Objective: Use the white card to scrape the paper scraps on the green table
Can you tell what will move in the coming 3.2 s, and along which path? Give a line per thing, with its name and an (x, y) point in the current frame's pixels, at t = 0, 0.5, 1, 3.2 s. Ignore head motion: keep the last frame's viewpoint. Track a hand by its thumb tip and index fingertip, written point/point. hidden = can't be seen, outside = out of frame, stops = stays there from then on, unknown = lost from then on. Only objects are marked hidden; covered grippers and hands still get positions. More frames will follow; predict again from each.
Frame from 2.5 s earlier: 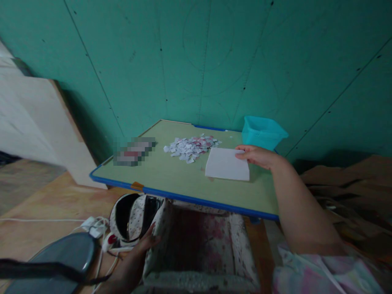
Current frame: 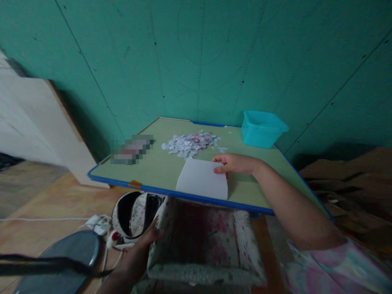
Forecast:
white card: (203, 179) (203, 175) (201, 170) (219, 157)
left hand: (165, 228)/(163, 215) (165, 231)/(166, 216) (170, 233)/(172, 217) (161, 232)/(162, 219)
right hand: (215, 174)/(213, 170) (215, 171)/(214, 168) (213, 165)/(213, 162) (227, 147)/(227, 146)

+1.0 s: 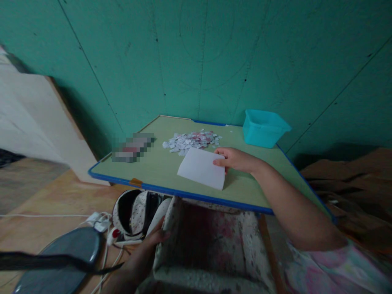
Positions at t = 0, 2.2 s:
white card: (202, 168) (220, 156)
floral fabric storage box: (212, 242) (203, 241)
left hand: (170, 231)/(172, 215) (161, 230)/(162, 217)
right hand: (214, 164)/(214, 161) (228, 146)/(228, 145)

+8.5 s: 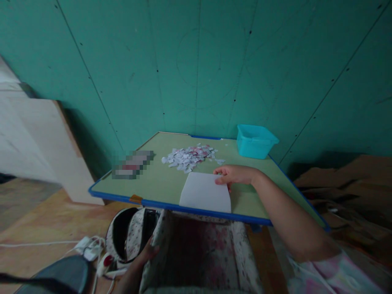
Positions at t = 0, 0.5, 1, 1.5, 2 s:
white card: (206, 192) (208, 166) (208, 178) (205, 186) (202, 191)
right hand: (216, 185)/(215, 183) (219, 160)/(218, 159) (215, 169)/(215, 171) (213, 176)/(214, 178) (212, 181)/(213, 183)

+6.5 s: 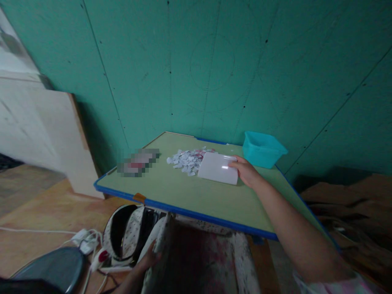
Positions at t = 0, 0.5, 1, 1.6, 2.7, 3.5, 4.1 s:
white card: (219, 168) (215, 174) (209, 181) (225, 187) (221, 199) (213, 191) (212, 188)
right hand: (228, 166)/(227, 161) (225, 171)/(223, 165) (222, 180)/(217, 176) (237, 185)/(232, 182) (235, 197)/(228, 191) (229, 190)/(222, 184) (228, 187)/(220, 180)

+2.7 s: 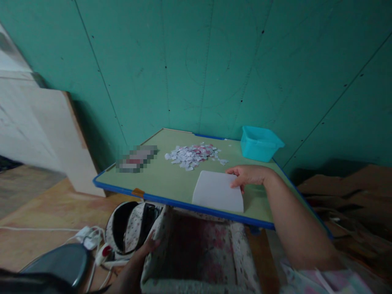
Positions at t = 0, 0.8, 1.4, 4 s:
white card: (218, 191) (211, 184) (210, 181) (208, 184)
left hand: (164, 238)/(165, 227) (165, 239)/(157, 237) (163, 243)/(166, 227) (157, 240)/(162, 226)
right hand: (232, 189)/(225, 183) (226, 182)/(219, 177) (225, 179)/(217, 174) (221, 182)/(214, 177)

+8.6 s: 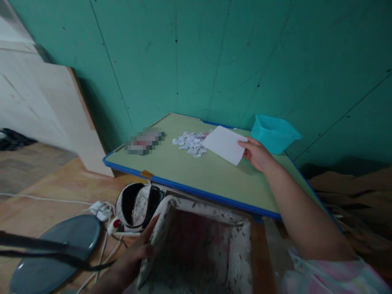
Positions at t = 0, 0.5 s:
floral fabric storage box: (197, 252) (204, 265)
left hand: (155, 245)/(162, 214) (152, 269)/(167, 228)

